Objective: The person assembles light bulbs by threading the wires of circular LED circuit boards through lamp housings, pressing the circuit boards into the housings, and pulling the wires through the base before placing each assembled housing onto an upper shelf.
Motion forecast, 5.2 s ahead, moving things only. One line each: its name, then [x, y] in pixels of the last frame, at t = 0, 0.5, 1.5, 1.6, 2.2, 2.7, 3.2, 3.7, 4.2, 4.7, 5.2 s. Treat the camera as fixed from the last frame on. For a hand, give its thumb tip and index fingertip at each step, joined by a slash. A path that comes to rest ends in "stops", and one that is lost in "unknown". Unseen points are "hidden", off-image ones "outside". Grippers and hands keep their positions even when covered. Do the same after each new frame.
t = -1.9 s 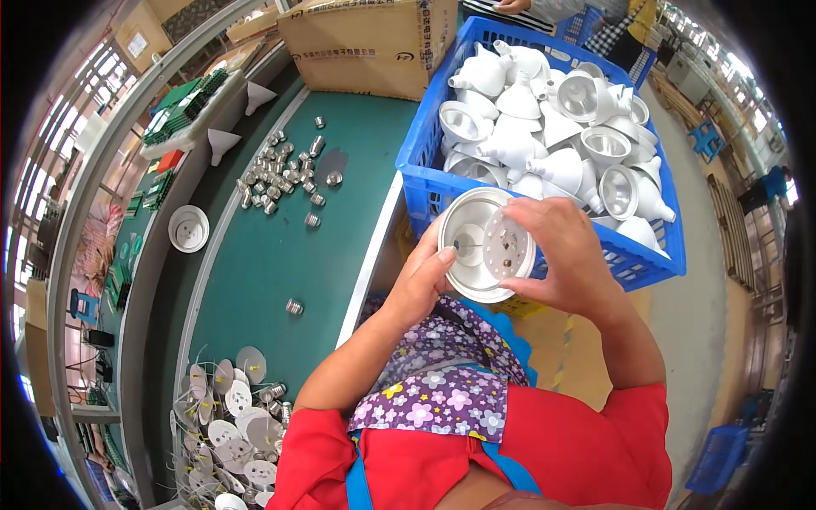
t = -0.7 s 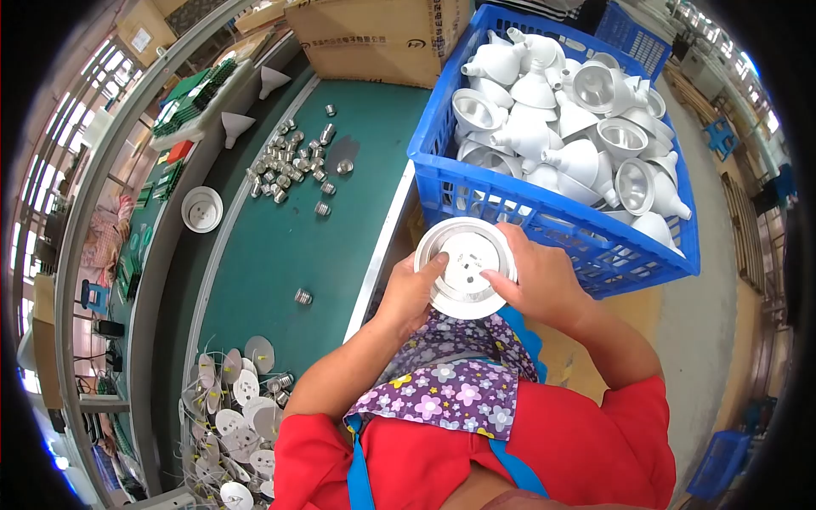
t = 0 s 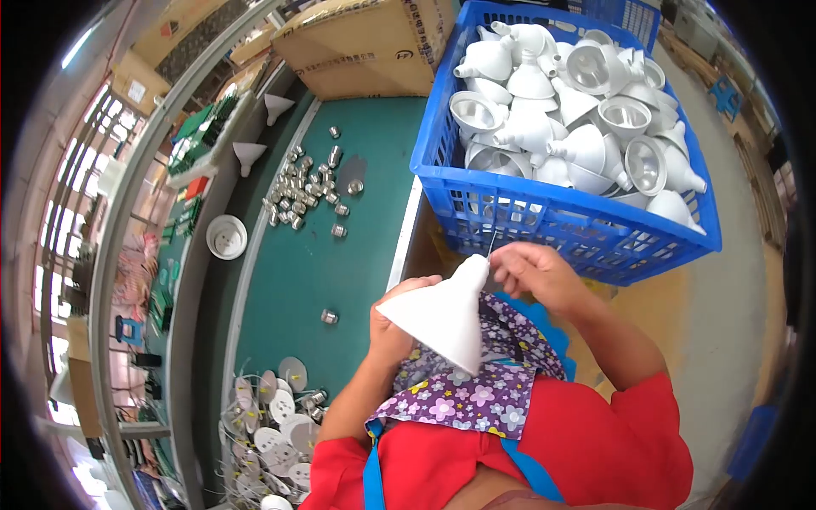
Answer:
white lamp housing: [440, 316] [378, 319] [382, 338] [382, 337] [384, 350] [391, 352] [395, 357] [406, 352] [319, 278] [202, 279] [211, 273]
round LED circuit board: hidden hidden hidden hidden hidden hidden hidden hidden [316, 290] [204, 280] [212, 274]
left hand: [421, 304]/[430, 285] [376, 301]/[388, 278] [384, 307]/[401, 290] [384, 307]/[399, 290] [378, 314]/[401, 311] [381, 324]/[405, 321] [400, 332]/[405, 331] [395, 318]/[392, 315] [301, 267]/[311, 263] [198, 288]/[193, 285] [205, 276]/[193, 283]
right hand: [504, 256]/[488, 264] [463, 275]/[447, 264] [457, 284]/[451, 282] [456, 277]/[449, 280] [447, 292]/[439, 299] [446, 313]/[441, 324] [445, 329]/[442, 336] [468, 303]/[461, 297] [437, 287]/[425, 260] [478, 280]/[471, 265] [464, 287]/[454, 273]

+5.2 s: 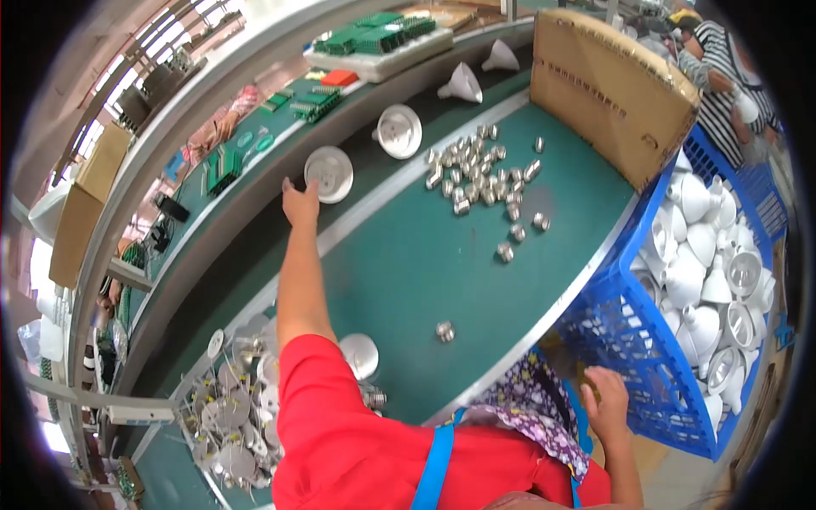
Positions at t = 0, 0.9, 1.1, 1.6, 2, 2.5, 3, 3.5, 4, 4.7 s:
white lamp housing: [663, 236] [663, 236] [663, 236] [663, 236] [663, 236] [654, 233] [690, 276] [668, 366] [652, 379] [645, 389]
round LED circuit board: [358, 356] [411, 298] [539, 333] [639, 409] [723, 368] [727, 346] [728, 363] [686, 397] [672, 406] [658, 411]
left hand: [309, 179]/[287, 175] [408, 303]/[404, 295] [531, 337]/[530, 334] [601, 398]/[617, 397] [669, 268]/[664, 261] [648, 240]/[642, 235] [682, 279]/[684, 254] [647, 376]/[668, 334] [628, 391]/[654, 341] [617, 400]/[637, 350]
right hand: [587, 390]/[591, 375] [590, 420]/[595, 408] [593, 408]/[603, 385] [633, 439]/[647, 400] [714, 387]/[726, 361] [713, 363]/[733, 346] [710, 383]/[737, 359] [669, 425]/[700, 396] [656, 436]/[685, 405] [643, 443]/[669, 414]

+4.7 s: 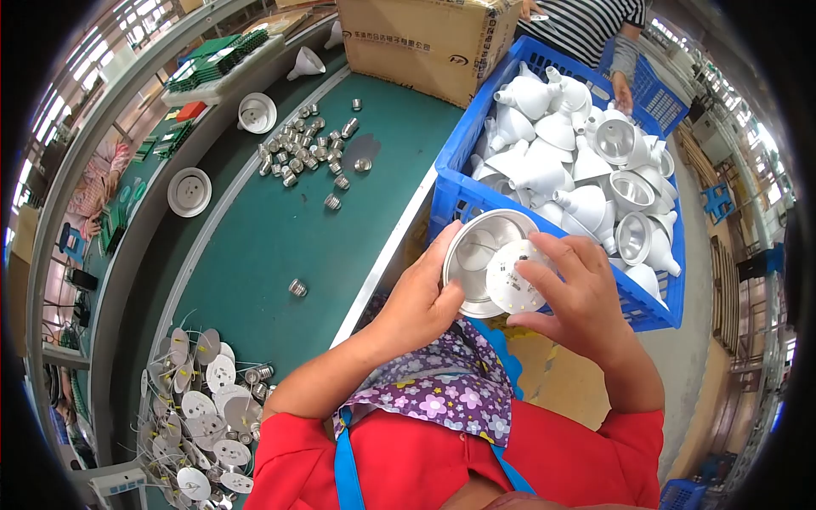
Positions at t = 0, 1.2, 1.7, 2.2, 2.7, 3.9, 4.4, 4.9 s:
white lamp housing: [490, 261] [485, 265] [483, 263] [483, 266] [479, 272] [459, 290] [457, 296] [447, 290]
round LED circuit board: [516, 277] [507, 279] [503, 284] [488, 291] [485, 285] [459, 286] [455, 289] hidden
left hand: [455, 282]/[457, 225] [450, 288]/[455, 230] [444, 282]/[453, 228] [451, 287]/[450, 232] [447, 292]/[448, 237] [446, 287]/[449, 264] [456, 284]/[451, 266] [432, 301]/[445, 272]
right hand: [523, 320]/[525, 272] [507, 319]/[513, 276] [505, 325]/[511, 280] [504, 313]/[497, 290] [498, 326]/[487, 282] [482, 296]/[501, 263] [478, 296]/[494, 273] [496, 290]/[497, 274]

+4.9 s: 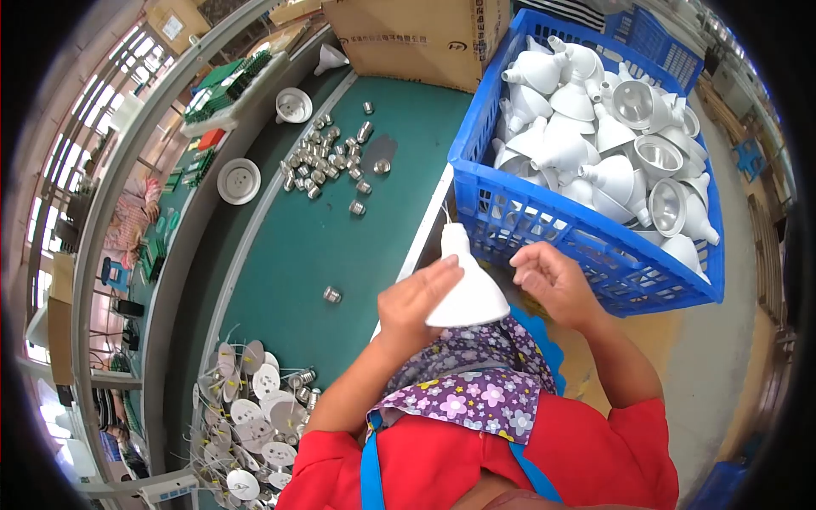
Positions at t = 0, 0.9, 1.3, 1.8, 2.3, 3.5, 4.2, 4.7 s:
white lamp housing: [464, 286] [410, 303] [402, 298] [405, 301] [390, 297] [401, 305] [312, 222] [209, 231]
left hand: [452, 297]/[460, 269] [409, 287]/[434, 274] [406, 280]/[426, 263] [410, 284]/[431, 264] [397, 282]/[417, 262] [402, 287]/[424, 273] [301, 222]/[318, 210] [201, 231]/[193, 232]
right hand: [517, 281]/[518, 264] [490, 239]/[483, 246] [489, 260]/[490, 257] [492, 279]/[494, 276] [527, 269]/[530, 270] [486, 280]/[483, 275] [420, 259]/[414, 202] [497, 192]/[495, 165]

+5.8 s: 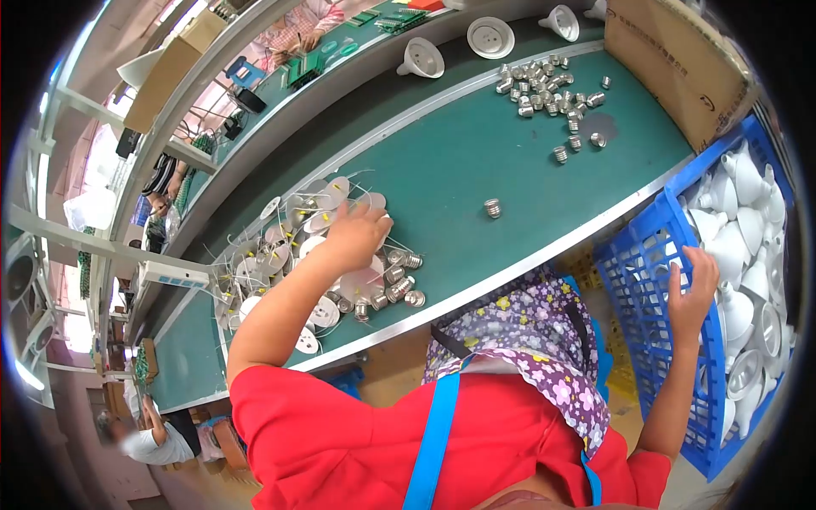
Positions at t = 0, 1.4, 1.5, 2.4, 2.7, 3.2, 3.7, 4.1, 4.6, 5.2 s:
white lamp housing: [725, 251] [725, 251] [725, 251] [725, 251] [725, 251] [725, 251] [725, 251] [725, 251] [741, 256] [706, 306]
round LED circuit board: hidden [413, 174] [432, 175] [551, 211] [572, 252] [578, 276] [703, 305] [764, 356] [765, 358] [727, 343]
metal bulb screw base: [492, 208] [488, 166] [509, 166] [571, 194] [593, 206] stops
left hand: [368, 241]/[385, 222] [388, 164]/[382, 168] [407, 165]/[401, 169] [528, 224]/[540, 195] [553, 257]/[557, 241] [551, 267]/[555, 263] [602, 211]/[601, 211] [732, 241]/[728, 218] [742, 241]/[737, 235] [695, 298]/[713, 266]
right hand: [682, 266]/[690, 250] [491, 190]/[481, 170] [496, 176]/[494, 146] [573, 188]/[548, 192] [577, 259]/[567, 240] [566, 304]/[585, 266] [687, 328]/[712, 296] [758, 364]/[768, 356] [754, 365]/[769, 358] [701, 366]/[741, 337]

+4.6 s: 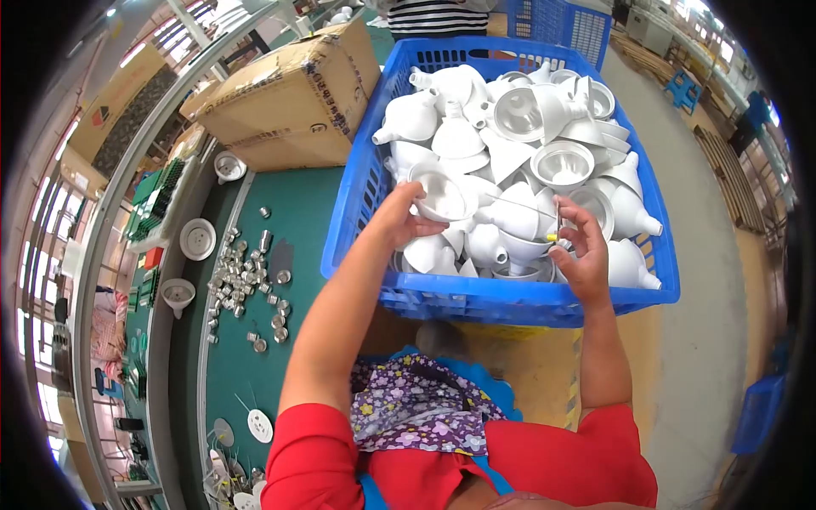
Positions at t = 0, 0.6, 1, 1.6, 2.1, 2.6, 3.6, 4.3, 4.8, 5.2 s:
white lamp housing: [445, 195] [386, 352] [365, 379] [362, 389] [365, 394] [366, 401] [360, 412] [330, 425] [338, 422] [334, 397]
round LED circuit board: [557, 223] [426, 360] [387, 394] [371, 396] [364, 392] [363, 396] [356, 407] [348, 416] [342, 422] [333, 398]
left hand: [424, 193]/[428, 184] [355, 376]/[365, 314] [338, 402]/[346, 343] [336, 409]/[345, 353] [348, 419]/[348, 366] [347, 404]/[346, 376] [351, 401]/[348, 383] [327, 430]/[314, 421] [323, 417]/[316, 400] [327, 401]/[323, 383]
right hand: [550, 251]/[565, 211] [436, 390]/[424, 349] [407, 419]/[385, 390] [395, 422]/[364, 392] [392, 399]/[393, 366] [382, 391]/[391, 366] [371, 398]/[370, 387] [352, 396]/[350, 386] [342, 360]/[342, 344] [352, 425]/[352, 379]

